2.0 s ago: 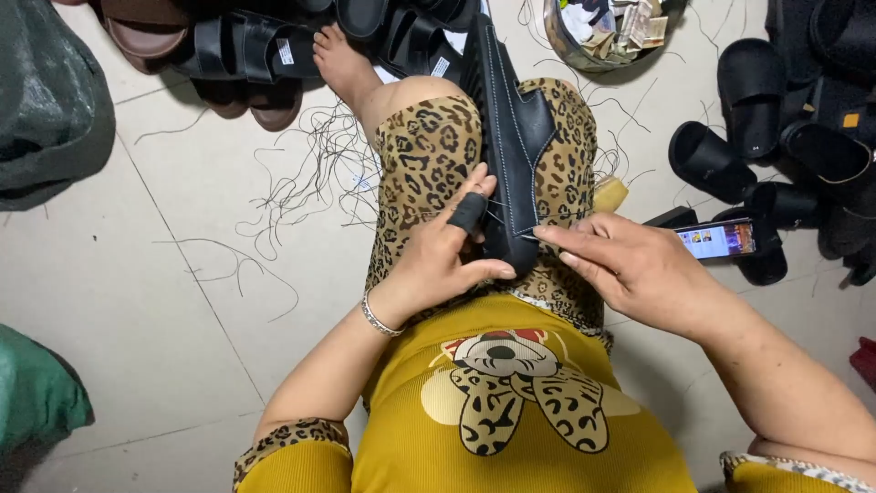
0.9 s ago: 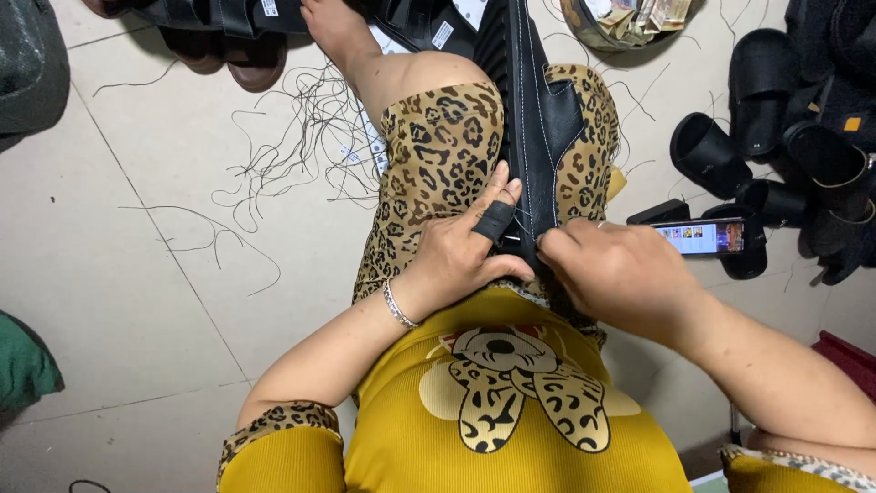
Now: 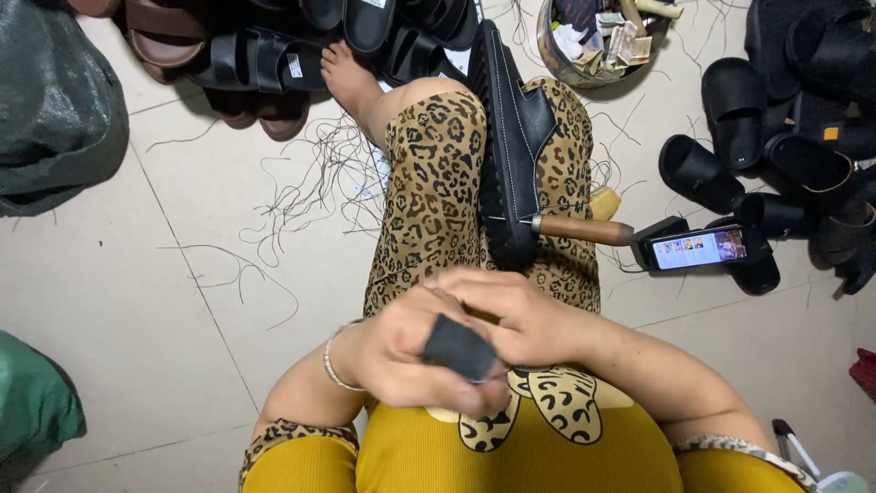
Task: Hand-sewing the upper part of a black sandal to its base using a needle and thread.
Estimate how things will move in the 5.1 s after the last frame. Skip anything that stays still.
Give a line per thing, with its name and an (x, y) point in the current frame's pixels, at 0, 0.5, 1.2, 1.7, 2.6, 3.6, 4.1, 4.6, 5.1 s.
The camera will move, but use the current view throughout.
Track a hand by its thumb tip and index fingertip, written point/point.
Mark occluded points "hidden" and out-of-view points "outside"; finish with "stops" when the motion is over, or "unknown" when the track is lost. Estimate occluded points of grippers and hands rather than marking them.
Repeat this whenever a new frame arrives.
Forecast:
wooden-handled sewing awl: (572, 227) (572, 227) (520, 221) (525, 225) (612, 241) (567, 278) (679, 334) (814, 434) (782, 389)
sewing thread: hidden hidden hidden (492, 218) (463, 216) (506, 239) (538, 267) (636, 287) (590, 260)
left hand: (476, 405)/(484, 398) (481, 282)/(489, 247) (331, 215)/(338, 208) (487, 243)/(482, 259) (431, 219)/(409, 241) (336, 216)/(324, 219) (193, 185)/(214, 180) (72, 131)/(101, 120) (443, 182)/(421, 119)
right hand: (457, 316)/(427, 316) (693, 231)/(697, 227) (524, 218)/(521, 195) (537, 230)/(534, 219) (582, 222)/(566, 239) (582, 231)/(563, 252) (655, 331)/(637, 341) (848, 373)/(832, 370) (795, 343)/(799, 333)

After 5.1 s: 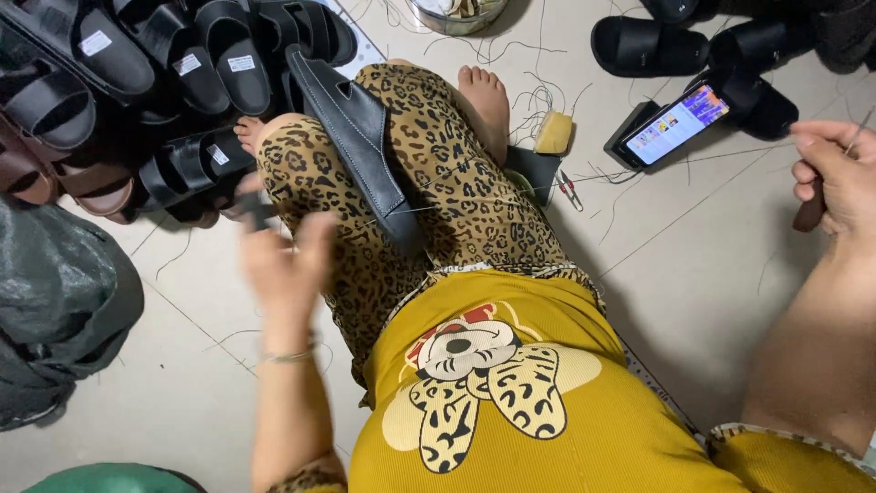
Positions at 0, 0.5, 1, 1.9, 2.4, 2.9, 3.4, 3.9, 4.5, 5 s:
black sandal with white stitching: (353, 144) (349, 123) (370, 140) (375, 136) (378, 138) (380, 137) (382, 137) (380, 144) stops
wooden-handled sewing awl: (819, 199) (816, 199) (805, 185) (439, 207) (450, 196) (460, 191) (441, 209) (433, 207) (523, 169) hidden
sewing thread: (547, 183) (569, 202) (587, 194) hidden hidden hidden hidden (397, 236) (443, 207) (415, 226)
left hand: (329, 211)/(267, 177) (388, 212)/(321, 151) (417, 254)/(364, 192) (432, 252)/(369, 182) (441, 250)/(375, 184) (444, 241)/(380, 185) (451, 231)/(391, 185) (389, 263)/(394, 248) (371, 238)/(361, 219) (443, 259)/(436, 264)
right hand: (807, 142)/(806, 129) (802, 156)/(806, 142) (796, 137)/(808, 118) (457, 217)/(424, 208) (469, 211)/(431, 207) (483, 208)/(434, 197) (474, 206)/(437, 199) (434, 215)/(429, 197) (535, 180)/(503, 167) (455, 216)/(457, 219)

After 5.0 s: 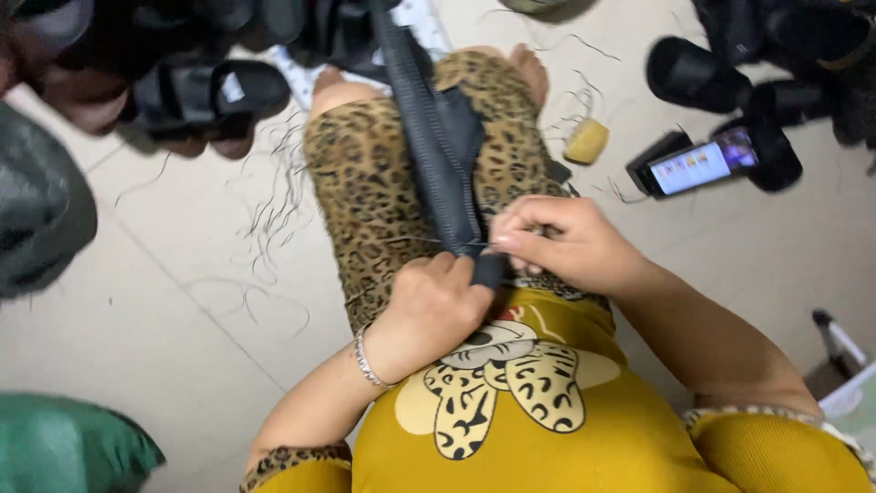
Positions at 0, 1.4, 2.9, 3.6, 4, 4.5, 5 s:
black sandal with white stitching: (438, 137) (438, 137) (438, 137) (441, 122) (446, 121) (421, 120) (421, 120)
wooden-handled sewing awl: hidden hidden (622, 137) (505, 209) (479, 217) (492, 216) (559, 217)
sewing thread: (458, 244) (487, 228) (415, 237) hidden hidden (444, 240) (414, 231)
left hand: (479, 287)/(471, 291) (416, 280)/(419, 266) (242, 179)/(246, 189) (465, 260)/(424, 170) (479, 250)/(422, 173) (418, 254)/(421, 236) (376, 236)/(362, 205)
right hand: (507, 248)/(509, 252) (760, 68)/(765, 77) (604, 108)/(611, 56) (530, 226)/(480, 206) (499, 220)/(481, 195) (489, 224)/(478, 190) (546, 243)/(525, 223)

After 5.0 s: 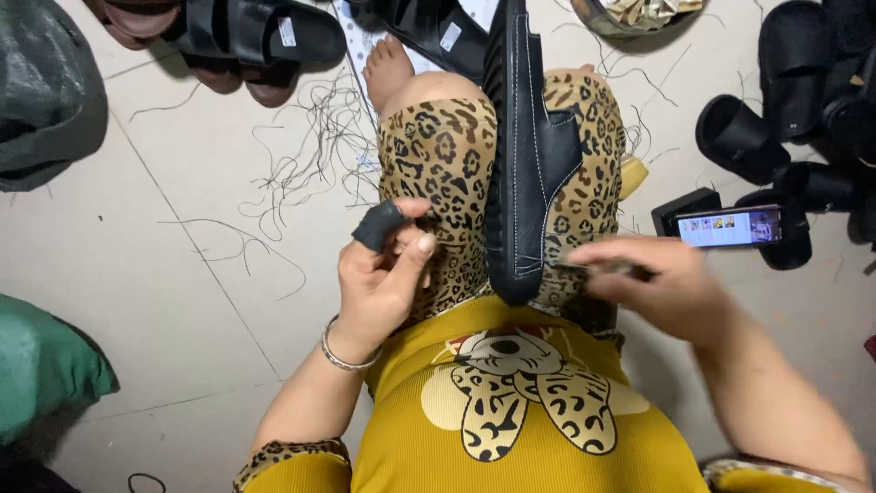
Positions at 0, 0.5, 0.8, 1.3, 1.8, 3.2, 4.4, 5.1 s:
wooden-handled sewing awl: (613, 268) (602, 270) (596, 270) (586, 271) (637, 210) (534, 236) (602, 268) hidden
sewing thread: (465, 245) (462, 243) (452, 234) (499, 273) (524, 260) hidden (489, 239) (538, 235)
left hand: (428, 242)/(423, 207) (421, 240)/(419, 219) (301, 204)/(305, 194) (498, 328)/(501, 322) (475, 303)/(447, 335) (501, 265)/(482, 210) (463, 249)/(465, 214) (308, 211)/(313, 207)
right hand: (592, 290)/(576, 264) (564, 257)/(556, 239) (831, 127)/(794, 157) (561, 276)/(547, 230) (615, 193)/(614, 259) (527, 242)/(521, 205) (555, 287)/(556, 297) (870, 123)/(854, 120)

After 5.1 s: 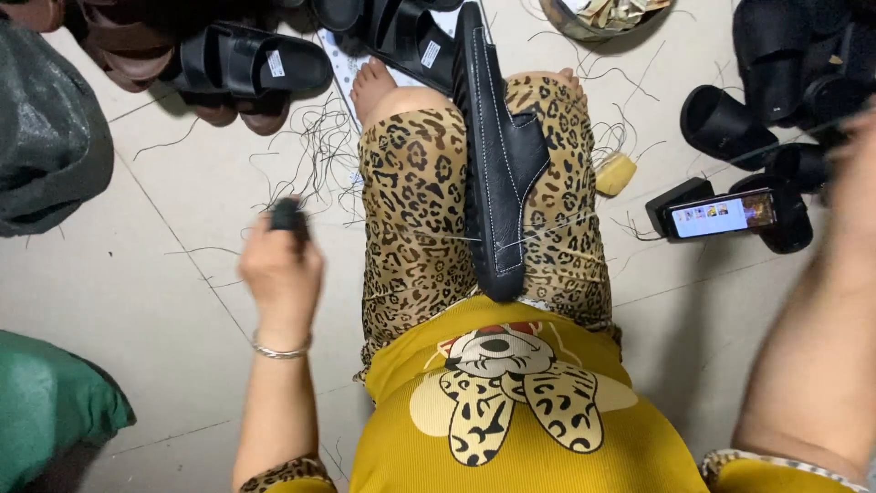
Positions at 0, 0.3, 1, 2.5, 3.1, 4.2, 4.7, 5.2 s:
black sandal with white stitching: (498, 153) (498, 153) (498, 153) (489, 245) (492, 244) (500, 248) (504, 232) (501, 225)
wooden-handled sewing awl: hidden hidden hidden hidden (520, 273) (632, 270) (525, 315) (541, 323)
sewing thread: (534, 236) (519, 240) (504, 263) hidden hidden hidden hidden (492, 319)
left hand: (308, 222)/(313, 217) (463, 281)/(450, 288) (458, 316)/(441, 342) (476, 337)/(456, 259) (491, 338)/(476, 267) (449, 346)/(440, 253) (469, 364)/(475, 253) (482, 360)/(479, 250)
right hand: (845, 114)/(830, 112) (645, 194)/(629, 168) (567, 206)/(564, 247) (521, 256)/(523, 212) (513, 271)/(512, 224) (604, 270)/(644, 215) (528, 351)/(506, 319) (541, 360)/(513, 309)

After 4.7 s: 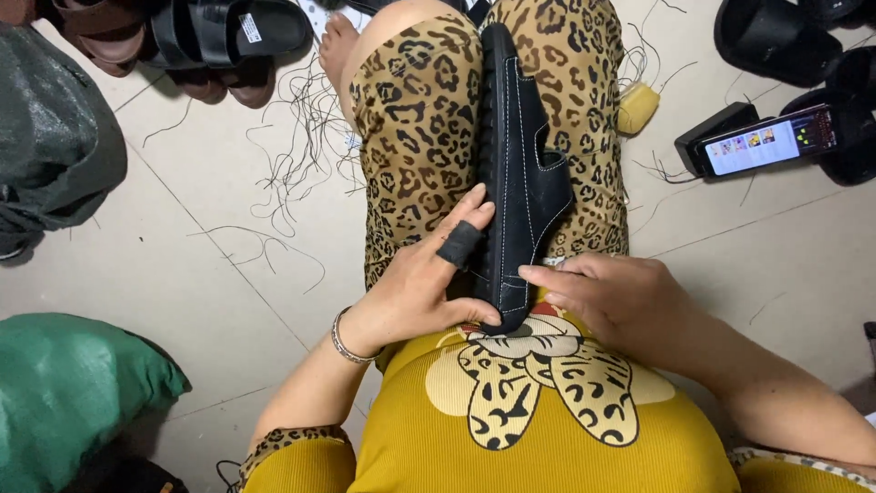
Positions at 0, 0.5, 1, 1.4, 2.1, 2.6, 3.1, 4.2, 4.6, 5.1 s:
wooden-handled sewing awl: (553, 268) (572, 275) (529, 269) (520, 261) (655, 291) (600, 276) (602, 259) (591, 272) (534, 291) (587, 311)
sewing thread: hidden (517, 276) (496, 267) (479, 260) (532, 278) (505, 271) (494, 265) (499, 267) (481, 256) (501, 281)
left hand: (497, 326)/(490, 208) (511, 320)/(494, 203) (518, 316)/(491, 203) (451, 301)/(450, 294) (459, 255)/(454, 228) (518, 299)/(511, 317) (526, 298)/(503, 314) (514, 354)/(492, 344) (476, 347)/(476, 336) (512, 373)/(490, 370)
right hand: (560, 306)/(532, 275) (575, 314)/(539, 263) (536, 279)/(537, 268) (526, 266)/(524, 226) (628, 301)/(599, 258) (559, 286)/(552, 274) (571, 252)/(561, 264) (554, 306)/(556, 298) (505, 307)/(485, 282) (549, 333)/(541, 326)

